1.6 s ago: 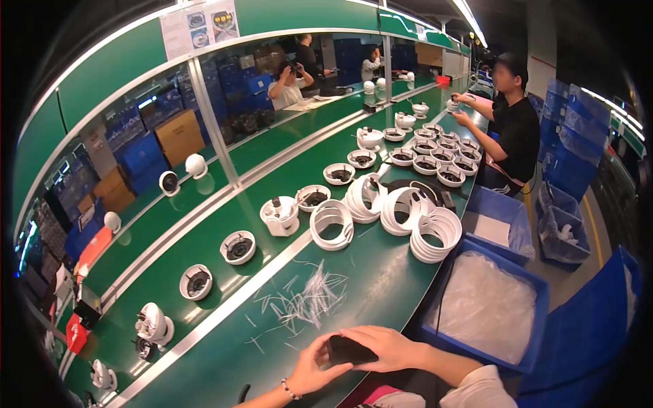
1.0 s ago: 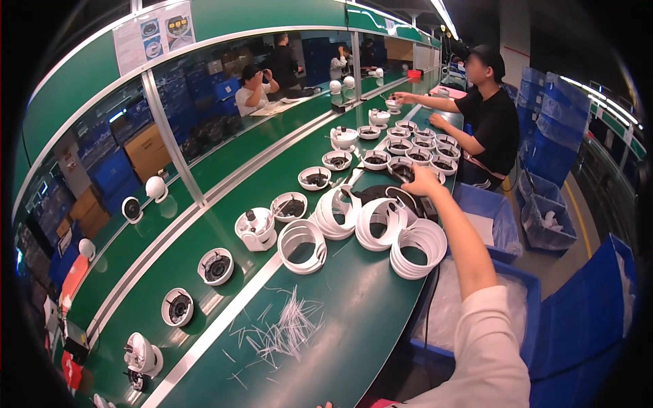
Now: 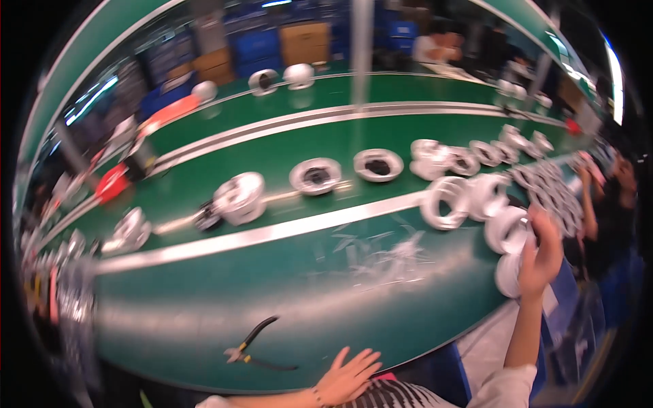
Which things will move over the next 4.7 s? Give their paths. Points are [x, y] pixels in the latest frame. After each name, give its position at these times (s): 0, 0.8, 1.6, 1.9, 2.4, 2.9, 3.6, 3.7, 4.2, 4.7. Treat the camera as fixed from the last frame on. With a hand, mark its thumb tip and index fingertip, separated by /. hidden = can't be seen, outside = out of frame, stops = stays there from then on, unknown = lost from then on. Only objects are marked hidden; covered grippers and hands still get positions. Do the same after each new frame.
black and yellow cutting pliers: [248, 353] hidden [309, 168] [302, 175] [313, 180] [370, 133] [284, 183] [278, 185] [223, 177] [217, 194]
black round camera faceplate: [208, 216] [208, 216] [208, 216] [208, 216] [208, 216] [208, 216] [217, 258] [211, 265] [178, 305] [178, 305]
left hand: [369, 383]/[378, 364] [246, 341]/[247, 335] [287, 196]/[290, 191] [293, 184]/[293, 185] [306, 182]/[307, 182] [308, 251]/[315, 219] [229, 279]/[226, 271] [222, 287]/[219, 279] [157, 231]/[158, 222] [200, 210]/[201, 207]
right hand: [528, 237]/[536, 212] [280, 371]/[261, 337] [352, 172]/[348, 162] [338, 181]/[333, 169] [350, 186]/[350, 176] [392, 147]/[398, 140] [320, 189]/[311, 170] [314, 190]/[305, 172] [251, 180]/[246, 165] [240, 195]/[238, 182]

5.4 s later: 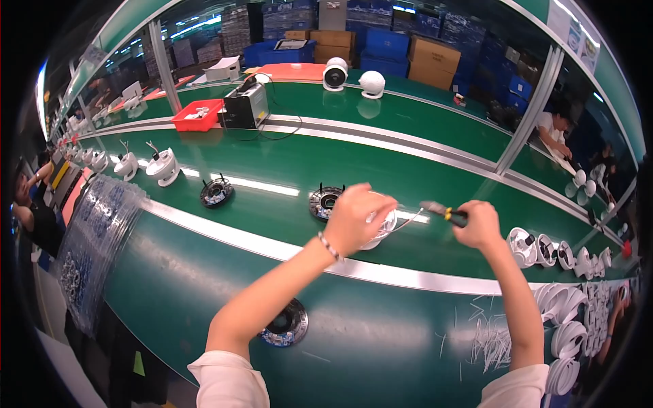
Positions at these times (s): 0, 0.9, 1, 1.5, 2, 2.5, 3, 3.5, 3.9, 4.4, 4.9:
black and yellow cutting pliers: [448, 213] [418, 379] [417, 382] [405, 385] [389, 389] [387, 377] stops
black round camera faceplate: [325, 202] [331, 214] [293, 228] [249, 273] stops
black round camera faceplate: [216, 192] [216, 192] [216, 192] [246, 197] [202, 228] [198, 289] stops
left hand: [393, 217]/[399, 211] [329, 235]/[327, 224] [300, 249]/[296, 236] [246, 217]/[240, 196] [204, 245]/[198, 236] [216, 308]/[206, 296] outside outside/[307, 406] outside outside outside
right hand: [459, 225]/[462, 215] [416, 378]/[421, 373] [418, 381]/[423, 375] [408, 385]/[414, 377] [392, 394]/[401, 379] outside/[395, 387] outside outside/[389, 407] [365, 392]/[363, 387] [367, 379]/[365, 374] outside/[390, 407]

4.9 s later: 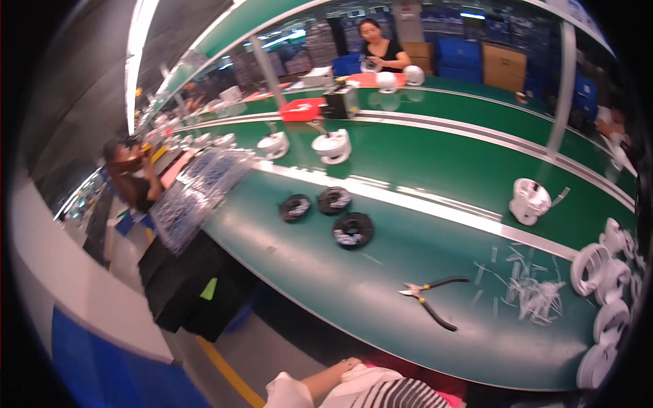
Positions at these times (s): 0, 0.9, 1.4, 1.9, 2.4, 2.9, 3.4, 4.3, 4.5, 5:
black round camera faceplate: [353, 231] [353, 231] [353, 231] [353, 231] [353, 231] [353, 231] [363, 225] [495, 253] [501, 260] [497, 273]
white plastic ring shell: [590, 268] [590, 268] [590, 268] [590, 268] [585, 267] [579, 267] [470, 325] [514, 260] [515, 264] [504, 271]
left hand: [349, 380]/[344, 378] outside [443, 391]/[463, 385] [452, 366]/[455, 363] [460, 358]/[467, 355] [340, 221]/[347, 207] [361, 221]/[359, 206] [487, 254]/[487, 243] [474, 235]/[503, 247] [479, 247]/[501, 255]
right hand: [418, 374]/[420, 370] outside [486, 356]/[496, 342] [549, 308]/[553, 297] [580, 260]/[584, 265] [562, 294]/[564, 294] [474, 355]/[490, 338] [487, 286]/[537, 247] [483, 293]/[533, 250] [478, 306]/[521, 250]

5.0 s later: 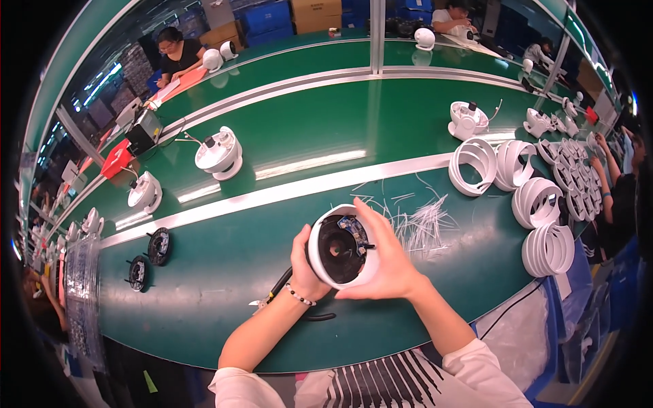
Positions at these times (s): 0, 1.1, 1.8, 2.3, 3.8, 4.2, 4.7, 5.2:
black and yellow cutting pliers: [273, 301] [273, 301] [273, 301] [273, 301] [310, 298] [368, 175] [352, 172] [365, 196]
black round camera faceplate: [341, 248] [347, 253] [346, 241] [354, 167] [421, 130] stops
white plastic ring shell: [343, 248] [350, 251] [350, 244] [356, 169] [421, 132] stops
white camera body with lens: [218, 154] [218, 154] [218, 154] [218, 154] [239, 162] [286, 207] [288, 214] [322, 218]
left hand: [307, 224]/[344, 216] [318, 243]/[351, 229] [301, 212]/[343, 223] [322, 161]/[335, 165] [247, 196]/[257, 178] [290, 224]/[285, 189] [297, 230]/[290, 195] [304, 233]/[297, 198]
right hand: [343, 291]/[363, 203] [334, 299]/[360, 211] [358, 269]/[364, 248] [341, 288]/[343, 241] [335, 287]/[314, 271] [408, 203]/[403, 152] [387, 198]/[380, 152] [382, 222]/[388, 192]

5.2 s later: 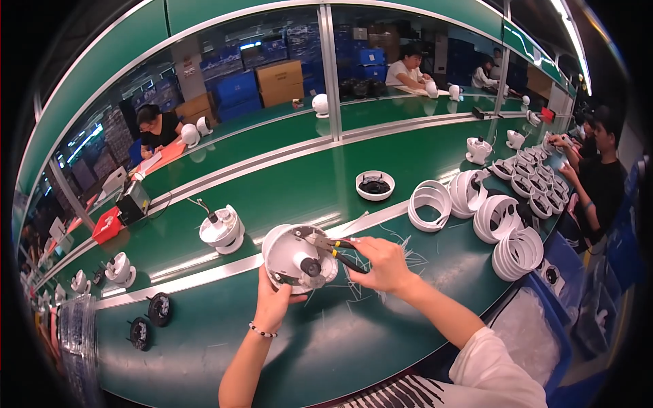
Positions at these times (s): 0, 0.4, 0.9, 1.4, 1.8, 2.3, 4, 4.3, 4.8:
black and yellow cutting pliers: [335, 247] [356, 245] [404, 218] [410, 212] [413, 214] [390, 227] [414, 210] [403, 220] [388, 226]
white camera body with lens: [298, 258] [335, 240] [363, 220] [331, 171] [358, 163] stops
white camera body with lens: [221, 230] [221, 230] [221, 230] [221, 230] [221, 230] [309, 196] [291, 203] [272, 209] [312, 190]
white camera body with lens: [119, 269] [119, 269] [119, 269] [119, 269] [119, 269] [119, 269] [119, 269] [119, 269] [173, 244]
left hand: [290, 284]/[280, 256] [313, 281]/[302, 251] [325, 266]/[318, 242] [308, 190]/[313, 190] [289, 201]/[296, 214] [288, 225]/[280, 210] [293, 226]/[283, 199] [266, 213]/[273, 213] [175, 257]/[181, 252]
right hand: [353, 265]/[353, 240] [364, 271]/[364, 246] [411, 246]/[386, 233] [418, 236]/[391, 226] [419, 239]/[391, 229] [402, 247]/[371, 246] [434, 231]/[399, 231] [429, 234]/[394, 233] [415, 238]/[385, 239]

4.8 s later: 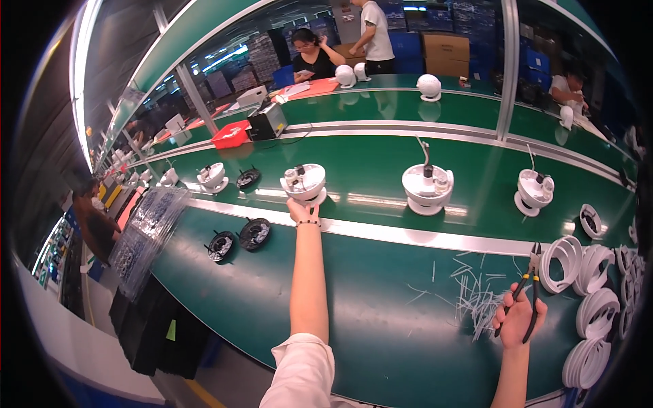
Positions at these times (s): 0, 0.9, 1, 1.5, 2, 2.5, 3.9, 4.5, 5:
black and yellow cutting pliers: [531, 276] [505, 291] [498, 301] [471, 298] [473, 296] [483, 292] [498, 282] [493, 284] [449, 315]
white camera body with lens: [304, 184] [337, 184] [375, 193] [532, 270] [543, 278] [549, 269] [569, 251] [568, 250] [493, 199]
left hand: [297, 191]/[305, 188] [335, 191]/[343, 181] [357, 201]/[364, 192] [448, 252]/[449, 236] [456, 263]/[454, 241] [463, 252]/[457, 232] [493, 246]/[494, 224] [491, 242]/[492, 226] [430, 183]/[433, 180]
right hand: [540, 298]/[516, 284] [522, 313]/[488, 304] [515, 324]/[477, 315] [483, 316]/[449, 315] [479, 312]/[455, 313] [485, 308]/[467, 311] [504, 298]/[476, 294] [492, 300]/[475, 298] [456, 334]/[438, 332]

